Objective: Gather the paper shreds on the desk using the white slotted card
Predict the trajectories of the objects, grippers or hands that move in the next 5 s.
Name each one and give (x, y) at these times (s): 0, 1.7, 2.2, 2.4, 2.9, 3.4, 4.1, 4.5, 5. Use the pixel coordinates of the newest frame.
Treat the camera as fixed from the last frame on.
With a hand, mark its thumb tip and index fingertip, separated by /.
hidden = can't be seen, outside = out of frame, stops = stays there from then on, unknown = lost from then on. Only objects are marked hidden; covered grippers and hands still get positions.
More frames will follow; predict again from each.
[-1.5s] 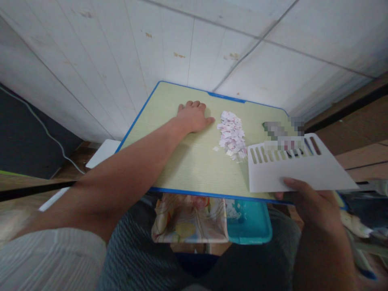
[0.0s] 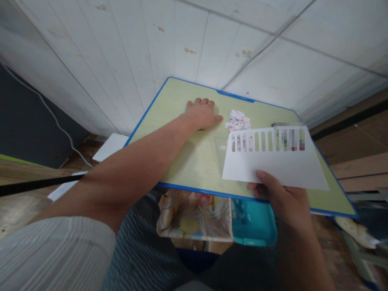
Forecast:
white slotted card: (272, 158) (266, 161) (305, 160) (302, 162) (299, 165) (275, 169) (272, 167) (302, 207) (268, 267)
right hand: (252, 168)/(256, 180) (251, 176)/(256, 191) (282, 163)/(291, 163) (279, 168)/(288, 166) (275, 170)/(281, 173) (255, 178)/(262, 196) (255, 178)/(261, 195) (254, 208)/(257, 210) (253, 249)/(241, 222)

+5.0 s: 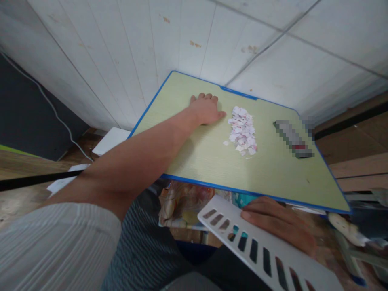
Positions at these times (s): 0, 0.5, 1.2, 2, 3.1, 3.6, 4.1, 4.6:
white slotted card: (267, 255) (312, 165) (290, 138) (281, 139) (288, 161) (314, 168) (299, 153) (283, 138)
left hand: (225, 113)/(219, 100) (224, 113)/(217, 101) (223, 113)/(214, 102) (223, 113)/(216, 103) (222, 112)/(214, 102) (220, 112)/(214, 102) (199, 109)/(192, 99) (184, 121)/(179, 110)
right hand: (253, 239)/(242, 214) (279, 177)/(281, 183) (265, 148)/(260, 161) (257, 151)/(259, 168) (280, 171)/(286, 173) (298, 175)/(310, 172) unknown

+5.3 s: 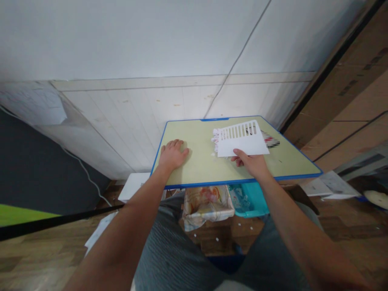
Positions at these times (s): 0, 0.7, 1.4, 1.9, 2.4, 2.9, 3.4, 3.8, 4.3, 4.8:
white slotted card: (241, 141) (245, 146) (228, 142) (230, 144) (256, 148) (259, 150) (260, 150) (253, 140) (257, 138) (245, 139)
right hand: (230, 148)/(234, 155) (236, 154)/(242, 162) (219, 152)/(225, 160) (221, 153)/(227, 162) (247, 157)/(256, 164) (252, 157)/(259, 162) (257, 157)/(261, 158) (241, 148)/(245, 156) (244, 145)/(249, 152) (235, 149)/(239, 157)

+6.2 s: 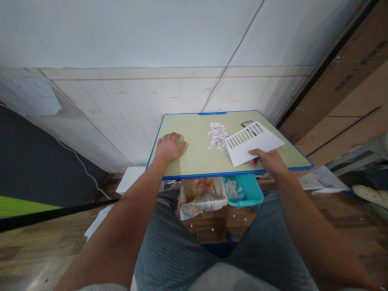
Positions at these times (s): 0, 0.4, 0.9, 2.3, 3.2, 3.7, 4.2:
white slotted card: (251, 144) (251, 145) (252, 145) (243, 132) (218, 123) (221, 123) (221, 126)
left hand: (183, 142)/(180, 136) (183, 142)/(180, 136) (183, 142)/(180, 136) (183, 142)/(180, 137) (185, 129)/(184, 126) (189, 129)/(189, 125) (190, 129)/(189, 126)
right hand: (248, 151)/(253, 154) (249, 152)/(254, 152) (250, 153)/(254, 149) (232, 141)/(237, 146) (213, 134)/(221, 141) (212, 136)/(222, 144) (213, 139)/(225, 145)

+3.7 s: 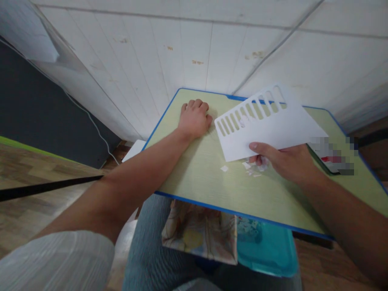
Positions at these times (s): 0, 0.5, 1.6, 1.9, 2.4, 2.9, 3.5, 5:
white slotted card: (267, 126) (265, 132) (267, 127) (261, 138) (255, 160) (288, 122) (269, 132) (304, 111)
small white paper scrap: (224, 168) (224, 168) (227, 164) (224, 178) (248, 212) hidden hidden hidden
right hand: (242, 144)/(254, 161) (243, 151)/(260, 164) (244, 150)/(259, 165) (240, 158)/(255, 172) (253, 189)/(267, 190) (259, 144)/(274, 151) (243, 155)/(262, 166) (270, 135)/(278, 148)

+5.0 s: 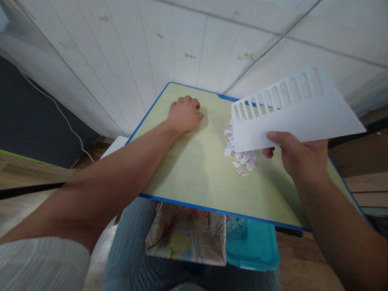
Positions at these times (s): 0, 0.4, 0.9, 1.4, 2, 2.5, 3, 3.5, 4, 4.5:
white slotted card: (291, 113) (298, 117) (279, 121) (326, 119) (306, 159) (303, 161) (307, 162) (300, 162) (297, 162) (295, 160)
right hand: (260, 135)/(267, 148) (283, 125)/(288, 127) (270, 128)/(272, 134) (289, 135)/(292, 144) (278, 167)/(279, 175) (275, 166)/(278, 180) (278, 170)/(282, 178) (274, 170)/(278, 184) (272, 171)/(274, 189) (268, 171)/(270, 190)

